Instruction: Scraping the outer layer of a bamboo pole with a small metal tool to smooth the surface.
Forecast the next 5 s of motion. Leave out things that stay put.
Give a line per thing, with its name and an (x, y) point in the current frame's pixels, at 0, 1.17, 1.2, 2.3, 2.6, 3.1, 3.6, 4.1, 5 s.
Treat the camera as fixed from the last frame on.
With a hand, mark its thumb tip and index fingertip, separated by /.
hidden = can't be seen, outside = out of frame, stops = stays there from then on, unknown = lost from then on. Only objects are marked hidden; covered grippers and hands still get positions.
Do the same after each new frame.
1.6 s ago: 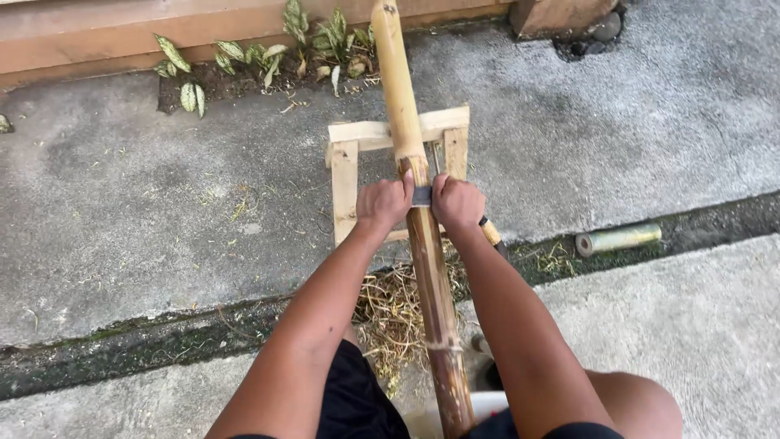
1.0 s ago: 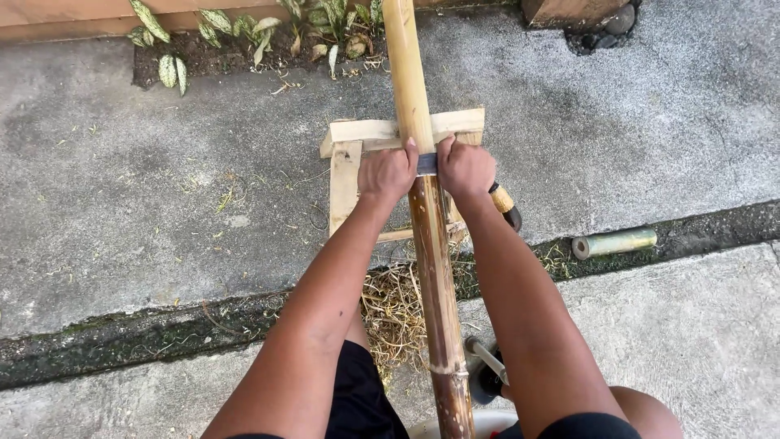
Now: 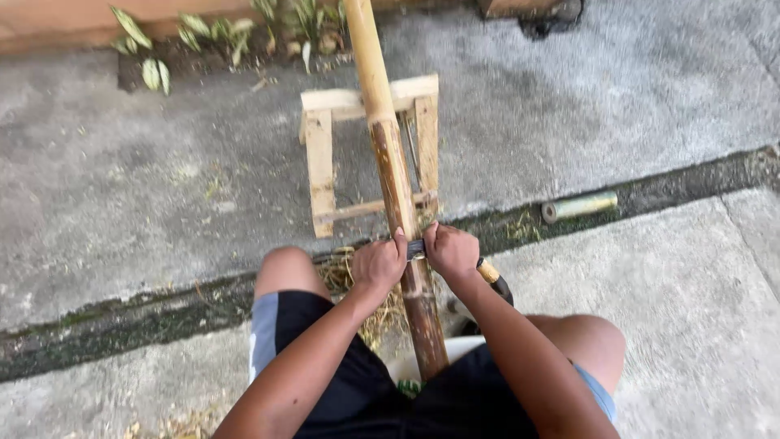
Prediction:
metal knife with wooden handle: (418, 249) (411, 135) (411, 133) (399, 143) (395, 149) (393, 165) (397, 200) (407, 248) (414, 228)
left hand: (401, 236)/(396, 272) (394, 105)/(387, 140) (394, 101)/(387, 136) (382, 117)/(378, 152) (377, 127)/(374, 161) (375, 144)/(373, 180) (379, 176)/(374, 209) (390, 227)/(384, 262) (403, 204)/(391, 239)
right hand: (432, 225)/(436, 244) (420, 108)/(426, 132) (418, 103)/(425, 128) (408, 116)/(410, 137) (407, 124)/(410, 143) (405, 137)/(409, 159) (410, 168)/(414, 193) (421, 218)/(423, 241) (432, 201)/(431, 224)

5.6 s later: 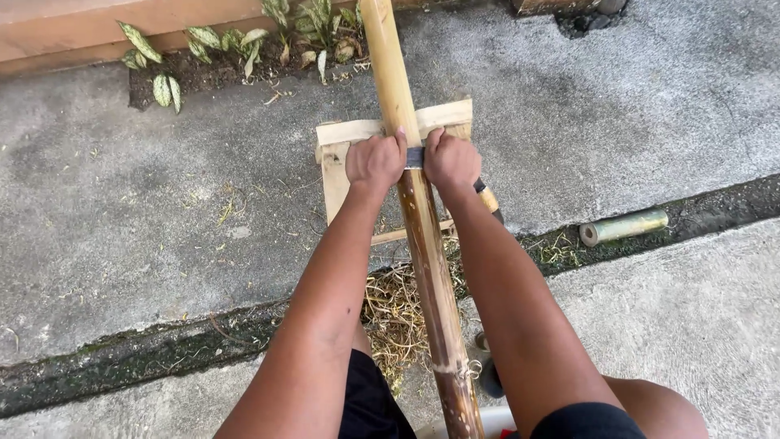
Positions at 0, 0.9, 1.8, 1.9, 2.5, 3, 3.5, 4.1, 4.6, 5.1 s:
metal knife with wooden handle: (417, 157) (423, 248) (422, 216) (419, 190) (417, 155) (414, 162) (417, 208) (427, 277) (435, 344) (431, 292)
left hand: (401, 129)/(392, 160) (407, 226)/(399, 266) (411, 190)/(394, 230) (407, 163)/(392, 201) (402, 125)/(389, 162) (398, 140)/(388, 175) (403, 187)/(394, 219) (420, 261)/(401, 288) (428, 329)/(411, 355) (425, 272)/(404, 297)
right hand: (438, 126)/(439, 150) (441, 217)/(441, 241) (438, 182)/(438, 207) (437, 158)/(435, 183) (434, 124)/(432, 148) (424, 136)/(425, 157) (432, 177)/(432, 202) (444, 246)/(442, 267) (450, 302)/(452, 326) (446, 258)/(445, 280)

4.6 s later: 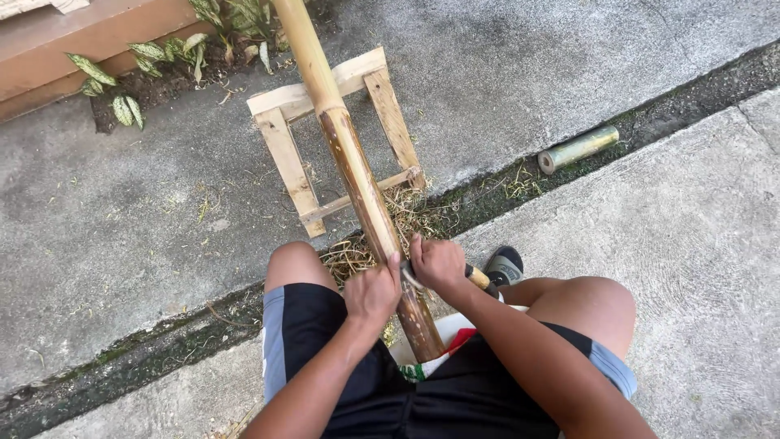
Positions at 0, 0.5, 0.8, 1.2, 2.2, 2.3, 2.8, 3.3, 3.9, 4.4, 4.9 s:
metal knife with wooden handle: (408, 272) (398, 229) (382, 167) (373, 129) (391, 202) (399, 228) (404, 268) (367, 153) (358, 132) (372, 159) (401, 220)
left hand: (397, 256)/(389, 286) (386, 208)/(376, 238) (370, 145)/(358, 184) (357, 96)/(347, 125) (373, 183)/(371, 216) (382, 211)/(378, 239) (385, 246)/(383, 280) (341, 135)/(355, 172) (332, 122)/(350, 150) (347, 149)/(363, 180) (377, 207)/(389, 238)
right hand: (415, 234)/(423, 258) (407, 198)/(412, 221) (393, 138)/(396, 160) (386, 100)/(388, 122) (400, 173)/(406, 196) (408, 199)/(416, 225) (403, 249)/(429, 264) (359, 129)/(389, 145) (355, 105)/(381, 124) (368, 133)/(395, 154) (401, 197)/(424, 216)

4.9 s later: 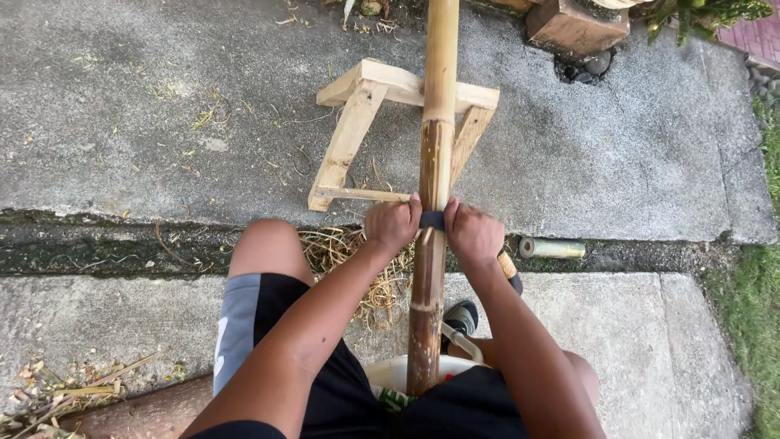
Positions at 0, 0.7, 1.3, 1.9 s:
metal knife with wooden handle: (434, 219) (431, 279) (436, 135) (433, 115)
left hand: (417, 195)/(407, 229) (416, 255)/(405, 289) (419, 105)/(410, 146) (414, 89)/(410, 127)
right hand: (451, 199)/(458, 227) (447, 258)/(452, 277) (453, 108)/(460, 140) (451, 86)/(460, 116)

